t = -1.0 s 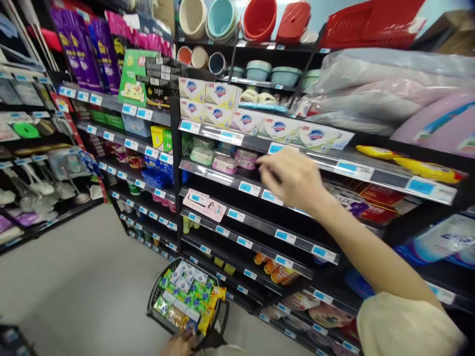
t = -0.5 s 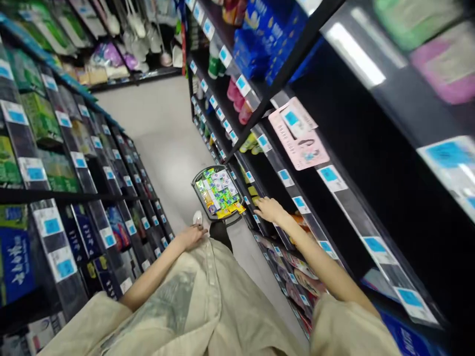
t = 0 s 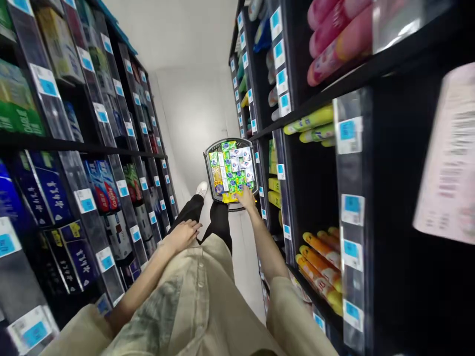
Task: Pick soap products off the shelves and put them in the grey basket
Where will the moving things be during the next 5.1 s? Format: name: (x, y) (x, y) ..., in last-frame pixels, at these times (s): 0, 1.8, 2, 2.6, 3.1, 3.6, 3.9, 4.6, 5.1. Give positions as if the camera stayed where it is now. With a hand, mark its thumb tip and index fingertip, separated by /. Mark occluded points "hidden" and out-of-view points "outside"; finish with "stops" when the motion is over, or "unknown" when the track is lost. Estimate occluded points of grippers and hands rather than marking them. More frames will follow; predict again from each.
white Safeguard soap box: hidden (211, 198) (210, 190) (255, 255) outside outside outside outside (305, 353)
left hand: (199, 231)/(202, 229) (202, 212)/(208, 200) (200, 198)/(208, 185) unknown
right hand: (237, 195)/(241, 188) (208, 200)/(216, 193) (209, 197)/(212, 187) unknown

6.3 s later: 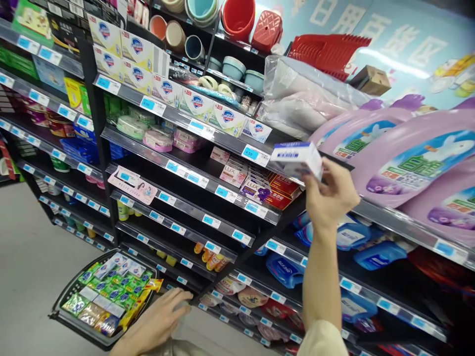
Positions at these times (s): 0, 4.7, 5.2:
white Safeguard soap box: hidden (111, 267) (99, 292)
left hand: (169, 313)/(189, 312) (106, 277)/(100, 273) (105, 295)/(93, 301)

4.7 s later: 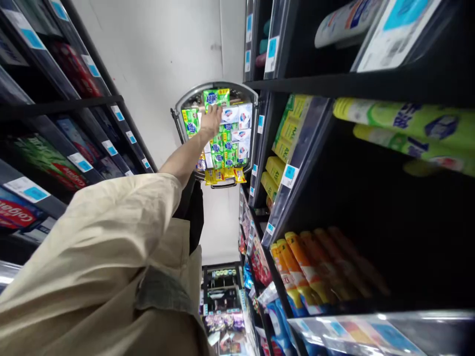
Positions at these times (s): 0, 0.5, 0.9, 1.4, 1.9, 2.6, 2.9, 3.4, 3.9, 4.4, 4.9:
white Safeguard soap box: (229, 115) (205, 151) (184, 236) (233, 318) outside outside outside outside outside outside outside
left hand: (219, 124)/(218, 107) (207, 162)/(198, 148) (179, 244)/(182, 232) (217, 316)/(239, 299) outside outside outside outside outside outside outside

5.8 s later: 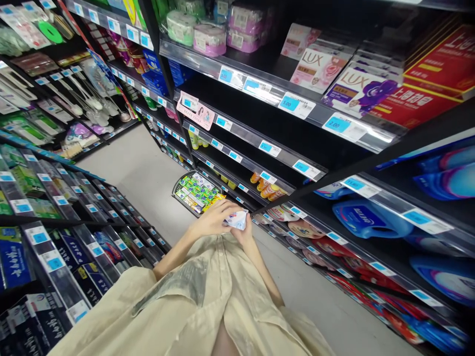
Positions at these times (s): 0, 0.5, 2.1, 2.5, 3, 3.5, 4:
white Safeguard soap box: (237, 220) (247, 210) outside outside outside hidden hidden
left hand: (232, 224)/(245, 210) (236, 218)/(244, 201) (220, 217)/(230, 218) (218, 219)/(226, 220) unknown
right hand: (247, 209)/(233, 211) (261, 206)/(243, 202) outside outside unknown

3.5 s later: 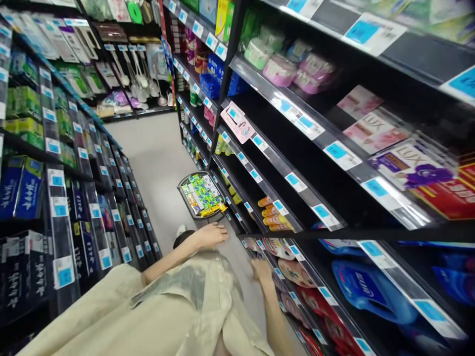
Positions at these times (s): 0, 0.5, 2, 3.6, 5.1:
white Safeguard soap box: hidden hidden hidden (198, 185) (219, 189)
left hand: (224, 244)/(224, 244) (242, 256)/(244, 256) (182, 194)/(181, 195) (171, 195)/(176, 195) (217, 185)/(215, 186)
right hand: (251, 250)/(246, 256) (243, 258)/(243, 257) (211, 206)/(212, 207) (193, 185)/(196, 181) (225, 185)/(223, 192)

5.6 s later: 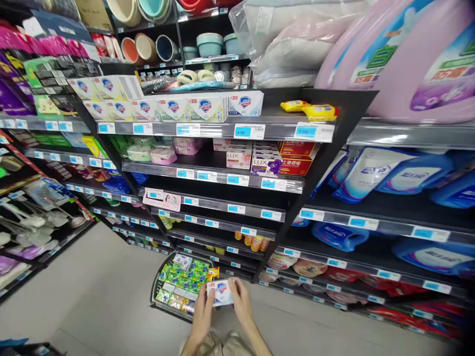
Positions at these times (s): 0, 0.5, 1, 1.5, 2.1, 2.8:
white Safeguard soap box: (220, 292) (233, 299) (228, 306) (229, 300) (230, 301) (220, 316)
left hand: (212, 285)/(212, 281) (221, 299)/(221, 281) (215, 306)/(217, 291) (214, 302)/(216, 288) (216, 302)/(217, 287) (230, 323)/(226, 295)
right hand: (229, 278)/(227, 285) (247, 290)/(241, 291) (244, 300)/(238, 301) (243, 295)/(238, 297) (245, 295)/(240, 296) (232, 315)/(233, 316)

